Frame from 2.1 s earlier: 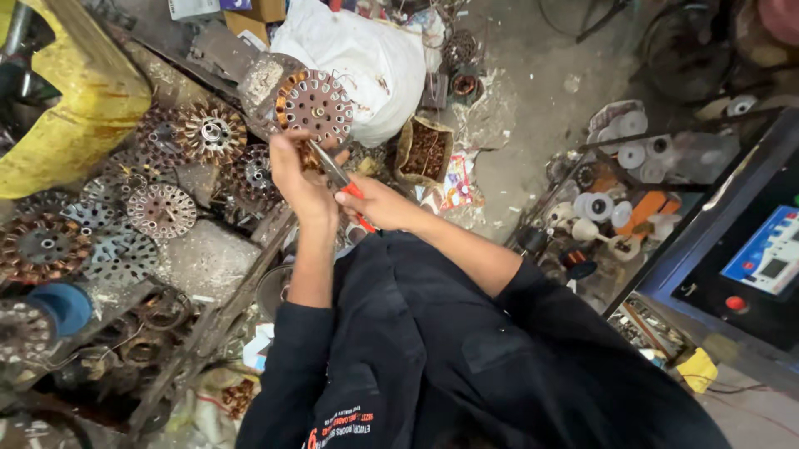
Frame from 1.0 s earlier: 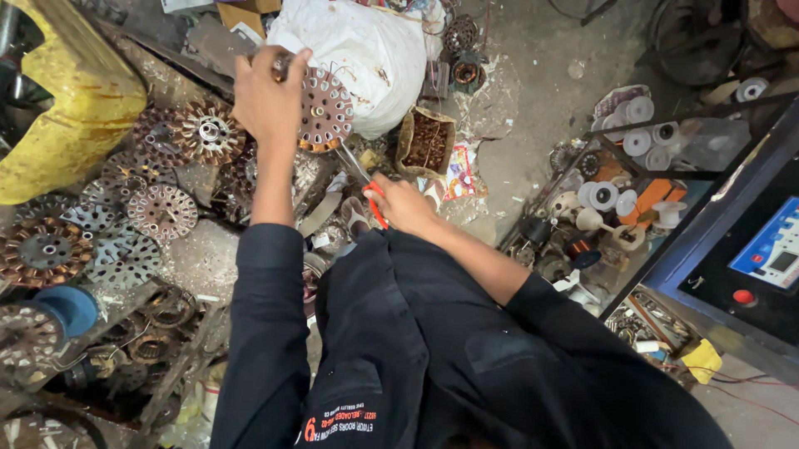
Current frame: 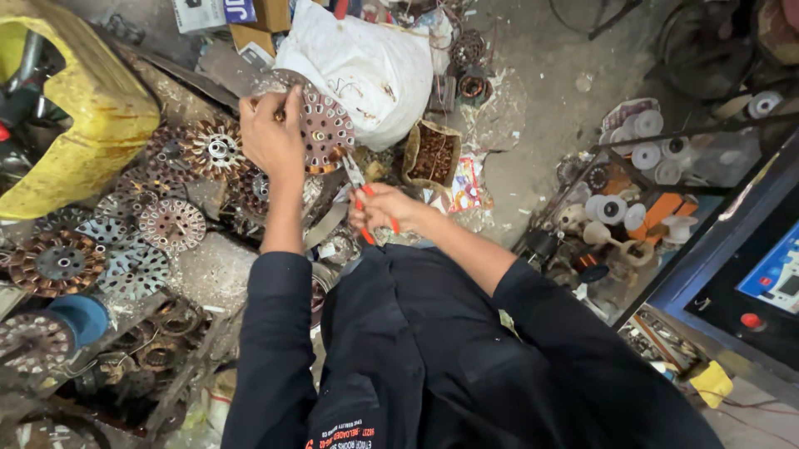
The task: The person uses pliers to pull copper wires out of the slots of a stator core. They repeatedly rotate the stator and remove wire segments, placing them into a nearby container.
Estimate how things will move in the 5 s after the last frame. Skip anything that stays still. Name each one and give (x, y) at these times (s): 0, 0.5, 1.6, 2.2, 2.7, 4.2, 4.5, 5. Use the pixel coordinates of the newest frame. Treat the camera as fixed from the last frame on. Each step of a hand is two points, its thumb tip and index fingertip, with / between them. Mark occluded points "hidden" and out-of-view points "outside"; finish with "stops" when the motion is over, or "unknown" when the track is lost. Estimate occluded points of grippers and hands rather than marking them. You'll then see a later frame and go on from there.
red-handled pliers: (361, 190) (380, 181) (363, 197) (354, 206) (363, 206) (353, 194) (367, 189) (405, 191)
bunch of copper wire pieces: (277, 112) (275, 116) (331, 151) (263, 131) (245, 90) (266, 114) (269, 107) (225, 113)
left hand: (298, 90)/(287, 100) (293, 97)/(279, 103) (296, 123)/(320, 122) (289, 119)/(273, 115) (268, 73)/(250, 67) (296, 95)/(275, 98) (300, 94)/(281, 97) (242, 85)/(236, 90)
right hand: (358, 190)/(354, 200) (373, 191)/(380, 192) (354, 208)/(357, 211) (357, 219)/(349, 198) (361, 214)/(368, 211) (349, 196)/(345, 201) (361, 199)/(367, 204) (397, 194)/(396, 201)

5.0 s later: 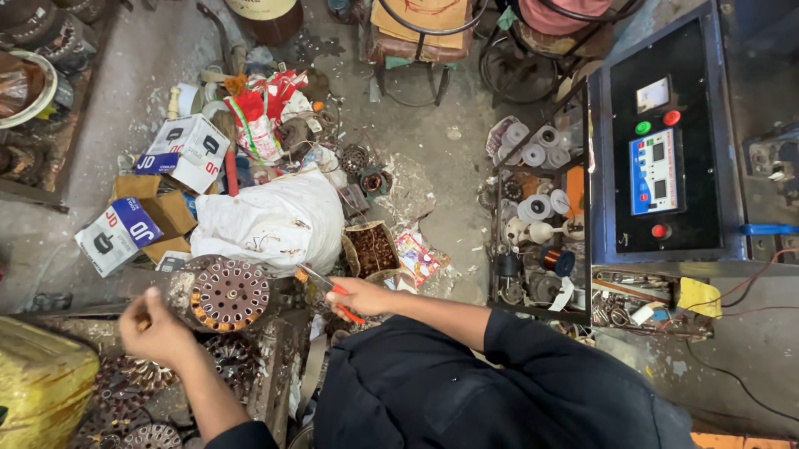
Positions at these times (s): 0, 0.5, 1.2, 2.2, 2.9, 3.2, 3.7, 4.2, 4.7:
red-handled pliers: (332, 289) (286, 330) (275, 340) (355, 271) (337, 271) (331, 283) (299, 311) (294, 316) (288, 322)
round slotted stator core: (231, 294) (231, 294) (231, 294) (231, 294) (231, 294) (221, 290) (217, 288) (219, 288) (213, 294)
bunch of copper wire pieces: (144, 321) (228, 325) (209, 324) (144, 315) (137, 291) (145, 291) (156, 289) (162, 289) (160, 298)
left hand: (148, 291)/(146, 298) (178, 318)/(182, 305) (230, 298)/(207, 305) (143, 291)/(147, 303) (142, 274)/(142, 286) (189, 260)/(156, 265) (184, 266)/(158, 274) (185, 267)/(161, 275) (185, 272)/(167, 288)
right hand: (326, 296)/(330, 301) (282, 342)/(288, 347) (277, 356)/(275, 343) (349, 278)/(346, 281) (334, 283)/(327, 280) (330, 291)/(321, 288) (304, 319)/(309, 312) (297, 323)/(305, 319) (291, 315)/(286, 327)

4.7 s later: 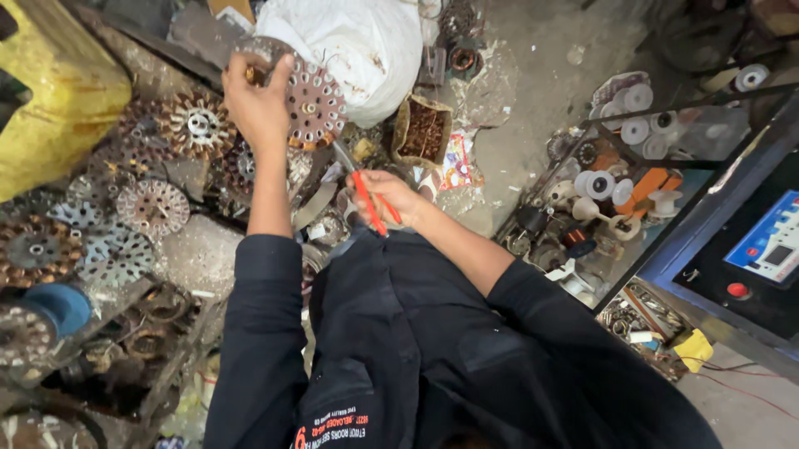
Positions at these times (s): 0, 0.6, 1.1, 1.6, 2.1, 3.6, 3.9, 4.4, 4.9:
red-handled pliers: (357, 180) (366, 167) (404, 176) (388, 179) (359, 184) (412, 185) stops
bunch of copper wire pieces: (255, 75) (264, 82) (238, 84) (239, 120) (330, 144) (271, 120) (256, 140) (252, 133) (251, 122)
left hand: (292, 63)/(265, 68) (297, 62)/(274, 73) (259, 61)/(246, 68) (257, 98)/(231, 92) (324, 125)/(321, 115) (277, 90)/(263, 87) (217, 104)/(242, 118) (231, 90)/(238, 106) (285, 59)/(264, 59)
right hand: (364, 176)/(353, 184) (365, 176)/(371, 167) (393, 181)/(395, 187) (376, 186)/(377, 193) (352, 200)/(354, 204) (406, 196)/(401, 186) (401, 192)/(398, 191) (400, 191)/(396, 188) (401, 192)/(404, 186)

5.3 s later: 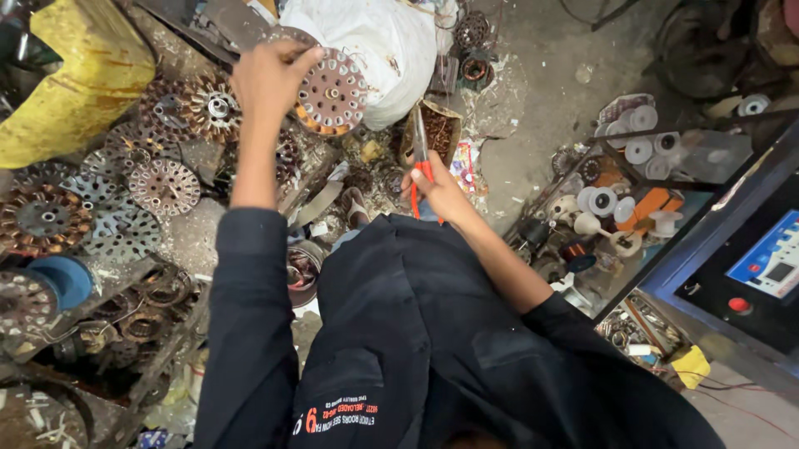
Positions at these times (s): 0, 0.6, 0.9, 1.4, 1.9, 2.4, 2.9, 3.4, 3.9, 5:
red-handled pliers: (422, 162) (388, 161) (383, 160) (383, 160) (368, 147) (396, 161) (410, 172) (378, 180) (351, 186) (382, 177)
round slotted stator core: (328, 92) (323, 97) (323, 98) (325, 92) (332, 105) (339, 106) (338, 108) (338, 108) (338, 108) (325, 103)
bunch of copper wire pieces: (272, 100) (271, 88) (271, 91) (273, 89) (277, 98) (281, 107) (253, 111) (309, 148) (320, 149) (268, 78)
left hand: (320, 53)/(305, 53) (298, 66)/(282, 59) (297, 68)/(281, 61) (297, 74)/(279, 61) (305, 83)/(289, 74) (306, 84)/(291, 79) (273, 85)/(268, 80) (264, 116)/(289, 108) (359, 140)/(333, 121) (303, 71)/(280, 58)
right hand: (412, 171)/(409, 163) (387, 172)/(396, 168) (380, 168)/(391, 163) (382, 156)/(372, 166) (371, 157)/(375, 152) (386, 168)/(389, 178) (402, 176)/(402, 184) (370, 192)/(371, 201) (346, 201)/(352, 204) (379, 186)/(389, 180)

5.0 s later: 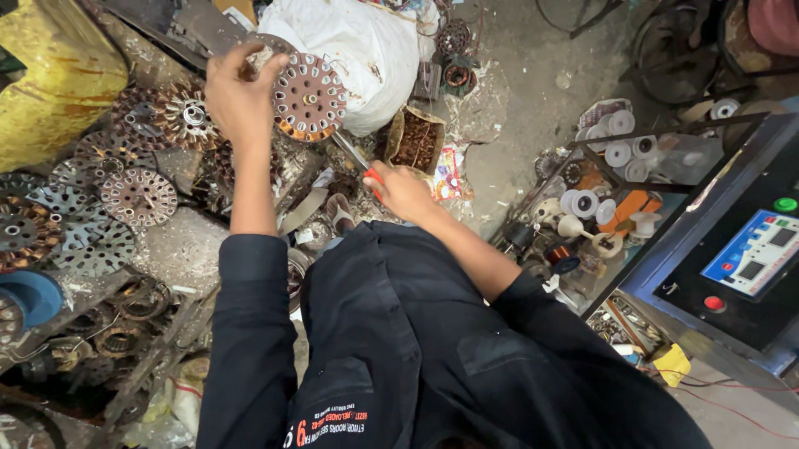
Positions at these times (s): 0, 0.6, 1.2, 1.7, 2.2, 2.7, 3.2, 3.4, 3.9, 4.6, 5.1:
red-handled pliers: (367, 171) (351, 171) (351, 146) (388, 171) (334, 195) (335, 208) (317, 203) (356, 184) (367, 183) (351, 177) (344, 179)
round slotted stator core: (307, 97) (309, 104) (301, 100) (298, 105) (298, 105) (298, 105) (298, 105) (298, 105) (298, 105) (298, 107) (294, 111)
bunch of copper wire pieces: (248, 71) hidden hidden (229, 136) (278, 173) (290, 171) (255, 171) (181, 150) (191, 84) (256, 64) (233, 65)
left hand: (283, 64)/(259, 50) (293, 79)/(279, 57) (284, 82)/(269, 62) (227, 91)/(205, 75) (280, 164)/(247, 135) (301, 175)/(287, 148) (283, 162)/(249, 145) (192, 126)/(180, 135) (218, 60)/(196, 67) (283, 55)/(259, 55) (285, 63)/(262, 72)
right hand: (364, 179)/(374, 174) (349, 171)/(342, 174) (353, 162)/(360, 154) (382, 179)/(387, 186) (336, 215)/(337, 215) (329, 224)/(340, 230) (323, 226)/(323, 215) (358, 211)/(359, 201) (363, 192)/(373, 189) (348, 186)/(359, 187) (345, 184)/(338, 195)

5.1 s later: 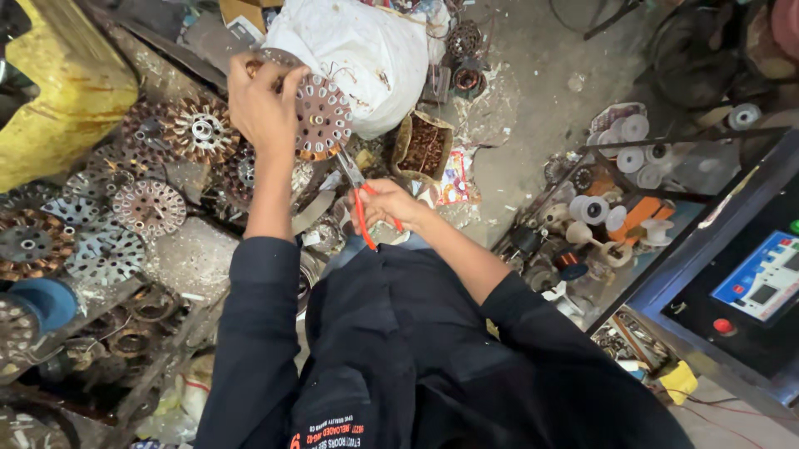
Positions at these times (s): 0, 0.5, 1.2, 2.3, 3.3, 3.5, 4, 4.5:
red-handled pliers: (358, 186) (367, 180) (395, 177) (313, 228) (361, 260) (356, 268) (366, 243) (383, 206)
round slotted stator core: (313, 117) (337, 114) (329, 116) (380, 299) stops
bunch of copper wire pieces: (257, 70) (262, 75) (268, 81) (263, 206) hidden hidden hidden hidden
left hand: (308, 70)/(285, 77) (318, 66)/(300, 68) (291, 66)/(277, 79) (232, 198)/(239, 190) outside/(207, 439) (234, 429)/(232, 394) (171, 329)/(168, 319) (247, 125)/(240, 109)
right hand: (360, 191)/(351, 201) (362, 179)/(360, 184) (389, 183)/(391, 188) (318, 239)/(320, 225) (363, 268)/(361, 265) (358, 278)/(357, 274) (365, 252)/(370, 240) (380, 213)/(386, 210)

